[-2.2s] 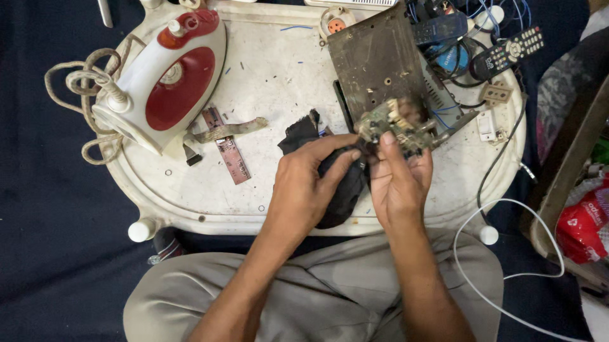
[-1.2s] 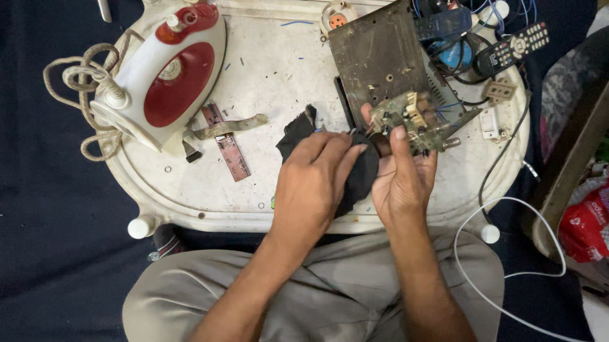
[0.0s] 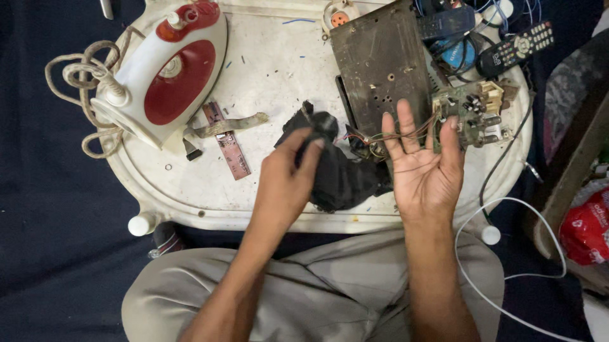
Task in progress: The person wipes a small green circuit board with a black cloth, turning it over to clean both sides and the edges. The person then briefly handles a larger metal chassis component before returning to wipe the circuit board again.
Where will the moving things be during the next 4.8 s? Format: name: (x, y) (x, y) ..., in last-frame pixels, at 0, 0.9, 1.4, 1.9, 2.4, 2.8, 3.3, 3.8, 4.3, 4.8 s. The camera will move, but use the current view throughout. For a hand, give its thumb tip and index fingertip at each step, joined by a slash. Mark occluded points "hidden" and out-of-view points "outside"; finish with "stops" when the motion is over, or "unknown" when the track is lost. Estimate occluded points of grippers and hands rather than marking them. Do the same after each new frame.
green circuit board: (468, 114) (405, 109) (415, 112) (424, 108) (403, 116) (417, 112) (423, 109) (400, 110) (394, 111) (395, 105)
black cloth: (333, 167) (342, 175) (324, 171) (334, 179) (336, 173) (335, 176) (350, 176) (349, 174) (350, 170) (330, 161)
brown circuit board with wires: (366, 147) (364, 152) (371, 164) (368, 174) (369, 176) (370, 178) hidden hidden hidden (376, 165)
left hand: (318, 146)/(315, 137) (340, 145)/(337, 135) (291, 124)/(302, 122) (345, 155)/(336, 128) (367, 174)/(358, 146) (348, 177)/(336, 155) (352, 161)/(352, 134) (369, 183)/(377, 156) (363, 173)/(362, 150) (308, 142)/(304, 121)
right hand: (454, 125)/(445, 107) (392, 140)/(390, 112) (401, 122)/(388, 115) (411, 121)/(411, 114) (394, 130)/(410, 109) (409, 124)/(422, 108) (416, 120)/(423, 114) (397, 128)/(408, 113) stops

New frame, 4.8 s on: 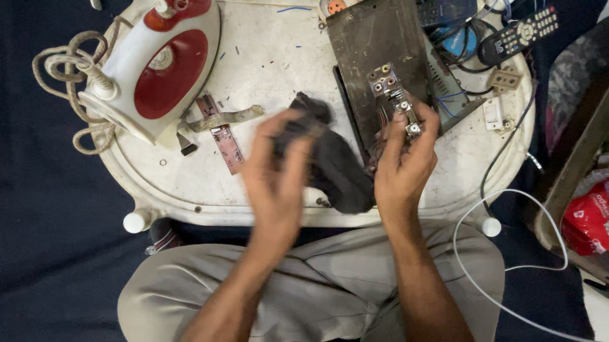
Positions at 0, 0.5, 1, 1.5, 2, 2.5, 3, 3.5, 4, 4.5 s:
green circuit board: (396, 97) (426, 98) (415, 97) (422, 98) (409, 98) (426, 105) (425, 107) (425, 106) (437, 102) (434, 100)
black cloth: (328, 157) (312, 161) (294, 152) (315, 163) (315, 164) (311, 161) (307, 162) (304, 159) (287, 150) (262, 154)
brown circuit board with wires: (376, 160) (372, 184) (372, 187) (368, 179) (368, 192) (371, 171) (372, 170) (371, 171) (366, 169) (366, 169)
left hand: (305, 136)/(301, 114) (329, 157)/(328, 144) (354, 171)/(351, 154) (330, 152)/(331, 144) (299, 142)/(306, 123) (330, 144)/(327, 131) (320, 148)/(324, 127) (335, 182)/(334, 168) (290, 136)/(289, 121) (205, 107)/(221, 95)
right hand: (398, 117)/(409, 100) (421, 114)/(431, 105) (409, 113)/(409, 109) (417, 114)/(413, 113) (408, 116)/(406, 113) (421, 120)/(418, 105) (421, 120)/(413, 106) (422, 119)/(417, 107) (431, 116)/(426, 113) (428, 114)/(427, 108)

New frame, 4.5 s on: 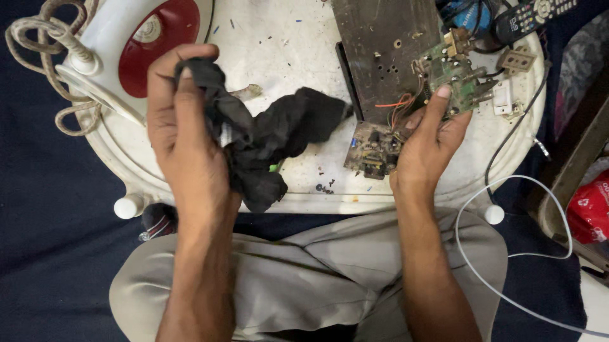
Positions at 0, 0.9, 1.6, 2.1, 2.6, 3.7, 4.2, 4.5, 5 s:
green circuit board: (452, 74) (453, 74) (434, 80) (426, 74) (422, 62) (415, 71) (411, 76) (424, 78) (432, 87)
black cloth: (262, 133) (309, 122) (332, 141) (293, 136) (497, 153) (515, 180) stops
brown circuit board with wires: (373, 150) (373, 148) (385, 145) (379, 155) (375, 153) (356, 167) (303, 148) (313, 159) (321, 161)
left hand: (195, 78)/(214, 64) (313, 139)/(298, 107) (341, 157)/(314, 105) (263, 146)/(247, 106) (515, 215)/(544, 145) (344, 143)/(346, 140) (284, 112)/(298, 108) (297, 121)/(310, 114) (312, 127)/(324, 109)
right hand: (445, 91)/(443, 84) (444, 91)/(441, 85) (433, 91)/(429, 82) (425, 90)/(417, 86) (430, 109)/(410, 92) (413, 89)/(406, 89) (407, 98)/(407, 77) (412, 99)/(415, 75) (424, 105)/(417, 77)

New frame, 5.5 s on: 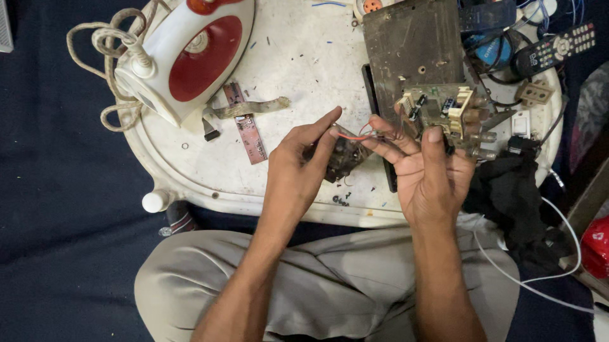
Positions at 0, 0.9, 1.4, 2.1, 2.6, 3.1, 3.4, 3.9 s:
green circuit board: (439, 116) (453, 109) (444, 115) (436, 117) (429, 117) (433, 116) (429, 120) (424, 129)
brown circuit board with wires: (344, 158) (334, 161) (337, 154) (334, 145) stops
left hand: (332, 135)/(334, 111) (364, 151)/(372, 128) (366, 143)/(373, 118) (359, 137)/(368, 115) (364, 144)/(370, 124) (367, 146)/(371, 130) (367, 144)/(370, 128) (364, 141)/(368, 127)
right hand: (434, 134)/(434, 106) (445, 129)/(433, 103) (434, 133)/(432, 111) (432, 136)/(423, 117) (427, 137)/(425, 116) (429, 136)/(427, 115) (425, 139)/(416, 122) (417, 142)/(424, 128)

